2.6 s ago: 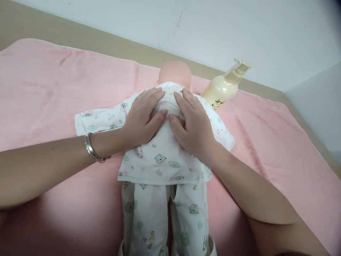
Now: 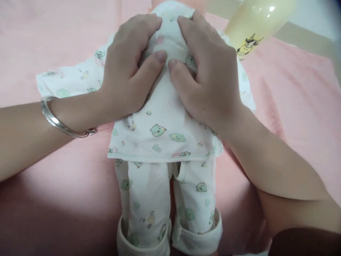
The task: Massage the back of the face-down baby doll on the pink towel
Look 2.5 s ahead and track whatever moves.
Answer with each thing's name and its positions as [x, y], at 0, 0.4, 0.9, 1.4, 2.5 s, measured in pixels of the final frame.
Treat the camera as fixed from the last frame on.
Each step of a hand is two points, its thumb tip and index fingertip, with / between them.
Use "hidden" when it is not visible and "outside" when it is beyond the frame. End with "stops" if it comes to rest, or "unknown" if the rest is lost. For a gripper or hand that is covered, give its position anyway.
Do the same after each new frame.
left hand: [161, 58]/[166, 26] [156, 53]/[168, 34] [153, 51]/[156, 67] [166, 79]/[174, 46] [158, 60]/[168, 23]
right hand: [174, 66]/[175, 25] [176, 67]/[169, 37] [175, 60]/[170, 47] [178, 64]/[170, 43] [172, 68]/[167, 27]

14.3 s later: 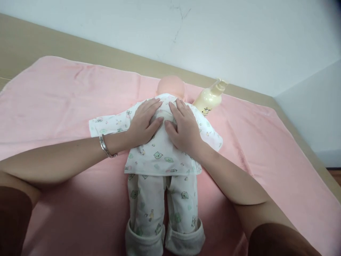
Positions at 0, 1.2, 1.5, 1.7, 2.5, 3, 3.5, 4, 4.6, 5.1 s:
left hand: [161, 118]/[164, 104] [158, 119]/[162, 102] [157, 119]/[162, 102] [157, 119]/[162, 101] [156, 119]/[165, 105] [157, 118]/[157, 99] [155, 117]/[159, 99] [156, 122]/[166, 106] stops
right hand: [167, 121]/[169, 104] [164, 122]/[166, 105] [164, 123]/[165, 105] [164, 123]/[166, 105] [168, 125]/[158, 112] [166, 124]/[172, 104] [168, 117]/[175, 102] [168, 116]/[175, 101] [167, 119]/[172, 104] [168, 120]/[170, 104]

